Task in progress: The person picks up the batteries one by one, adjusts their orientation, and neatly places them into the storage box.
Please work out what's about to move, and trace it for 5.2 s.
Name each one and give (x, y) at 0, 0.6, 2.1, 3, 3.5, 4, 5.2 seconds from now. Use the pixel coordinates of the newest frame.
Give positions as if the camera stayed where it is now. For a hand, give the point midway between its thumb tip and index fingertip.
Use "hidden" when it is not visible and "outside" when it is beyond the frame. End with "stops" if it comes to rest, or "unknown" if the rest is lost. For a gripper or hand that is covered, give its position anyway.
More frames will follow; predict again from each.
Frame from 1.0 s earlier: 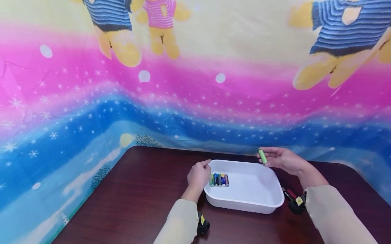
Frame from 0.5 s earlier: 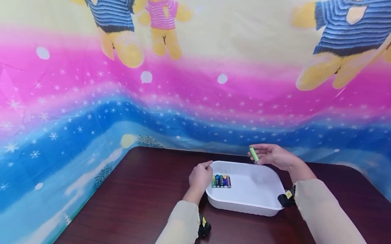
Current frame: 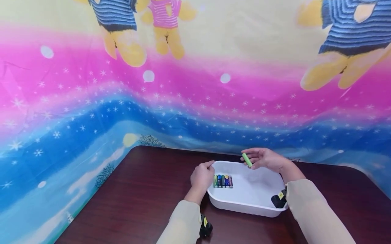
light green battery: (247, 160) (240, 180) (234, 181) stops
red battery: (300, 199) (300, 199) (300, 199) (300, 199) (300, 199) (301, 200) (298, 183)
right hand: (248, 161) (242, 181) (236, 184) (279, 169) (303, 198) (304, 202) (300, 185)

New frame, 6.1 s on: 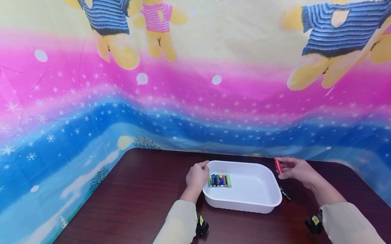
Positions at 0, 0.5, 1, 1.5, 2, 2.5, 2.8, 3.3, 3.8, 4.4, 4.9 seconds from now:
red battery: (278, 167) (271, 164) (262, 160) (253, 155) (244, 156) (238, 158) (235, 164) (235, 169) (236, 177) (233, 177) (232, 178)
right hand: (279, 169) (272, 165) (263, 162) (254, 156) (244, 158) (239, 160) (236, 166) (237, 172) (237, 179) (234, 181) (233, 182)

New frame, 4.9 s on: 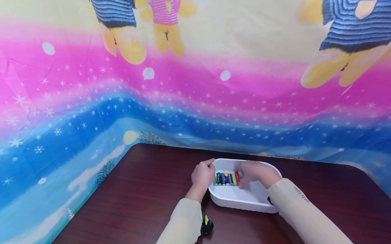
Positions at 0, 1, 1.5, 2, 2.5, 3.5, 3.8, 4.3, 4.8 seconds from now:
black battery: (294, 197) (294, 197) (294, 197) (295, 197) (301, 184) (279, 162) (267, 157) (259, 151) (253, 153)
right hand: (239, 181) (287, 168) (297, 197) (299, 199) (301, 186) (279, 161) (270, 157) (261, 152) (255, 154)

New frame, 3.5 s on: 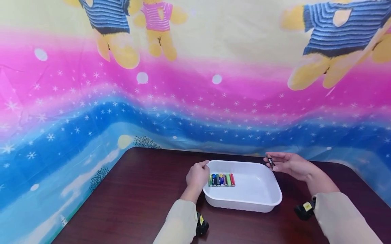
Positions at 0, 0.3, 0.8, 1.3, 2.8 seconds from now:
black battery: (270, 161) (259, 157) (252, 151) (246, 153) hidden
right hand: (271, 161) (262, 157) (253, 152) (247, 155) unknown

